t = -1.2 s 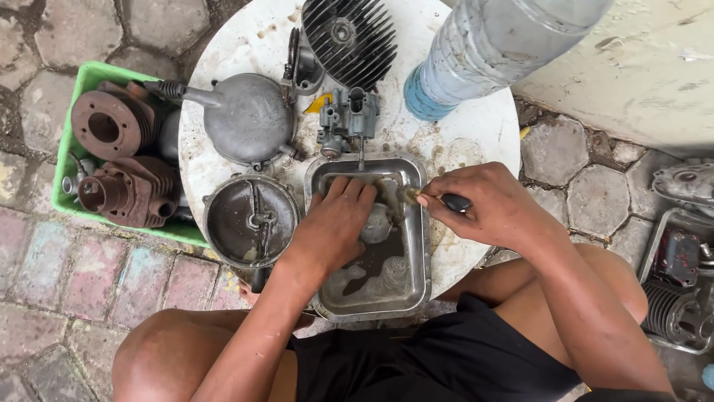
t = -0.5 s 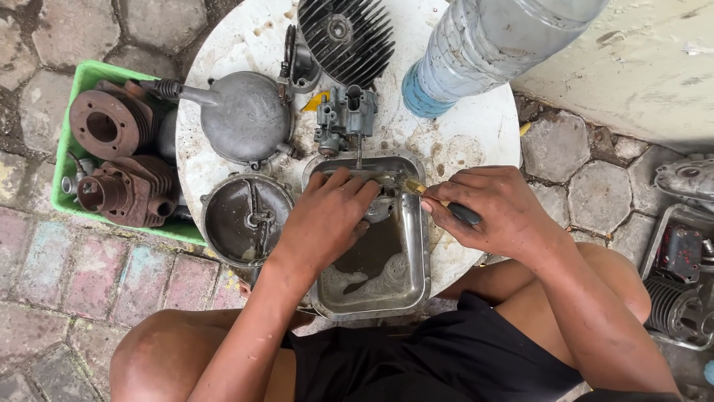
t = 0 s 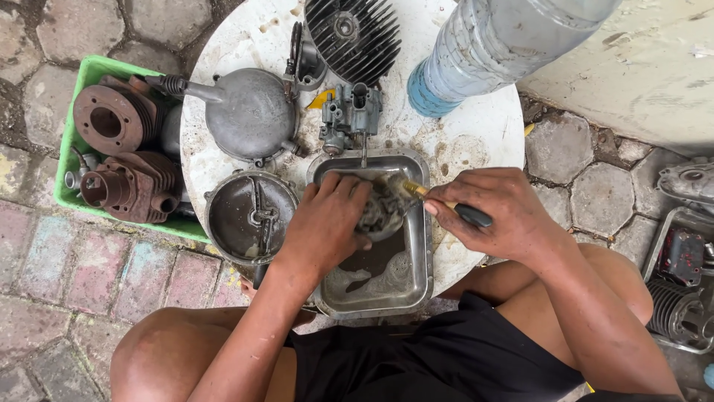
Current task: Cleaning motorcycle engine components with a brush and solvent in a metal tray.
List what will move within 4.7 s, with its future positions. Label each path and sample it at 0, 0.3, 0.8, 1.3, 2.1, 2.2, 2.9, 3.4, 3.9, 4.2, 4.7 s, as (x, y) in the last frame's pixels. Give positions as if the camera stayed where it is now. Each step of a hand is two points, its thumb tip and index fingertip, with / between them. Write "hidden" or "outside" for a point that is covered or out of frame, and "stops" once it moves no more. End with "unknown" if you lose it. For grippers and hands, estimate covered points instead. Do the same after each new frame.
small brush with black and yellow handle: (440, 200) (433, 221) (417, 240) (411, 230) (415, 224) (414, 233) (426, 224) (410, 243) (436, 210) (431, 218) (439, 198)
small round silver engine part: (376, 212) (376, 210) (380, 212) (382, 210) (375, 219) (375, 214) (377, 197) (380, 197) (369, 193) stops
left hand: (365, 244)/(365, 191) (374, 244)/(369, 191) (377, 249)/(367, 188) (377, 246)/(368, 174) (376, 258)/(373, 193) (376, 257)/(374, 195) (374, 222)/(371, 174) (366, 227)/(366, 179) (364, 223)/(357, 188) (364, 220)/(350, 208) (365, 212)/(348, 210)
right hand: (427, 207)/(424, 207) (428, 236)/(421, 232) (413, 257)/(406, 251) (402, 239)/(395, 236) (408, 236)/(407, 235) (410, 248)/(409, 248) (413, 237)/(409, 234) (409, 257)/(404, 253) (438, 224)/(428, 218) (426, 229)/(417, 225) (431, 210)/(423, 204)

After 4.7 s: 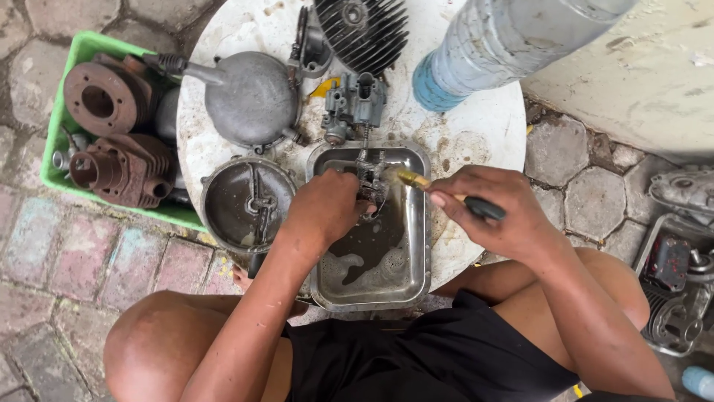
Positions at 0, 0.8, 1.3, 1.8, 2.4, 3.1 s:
small brush with black and yellow handle: (444, 192) (437, 224) (419, 255) (426, 228) (425, 194) (438, 187)
right hand: (436, 203)/(428, 197) (441, 237)/(433, 233) (422, 276)/(414, 266) (418, 241)/(420, 240) (423, 202)/(426, 206) (442, 195)/(450, 212)

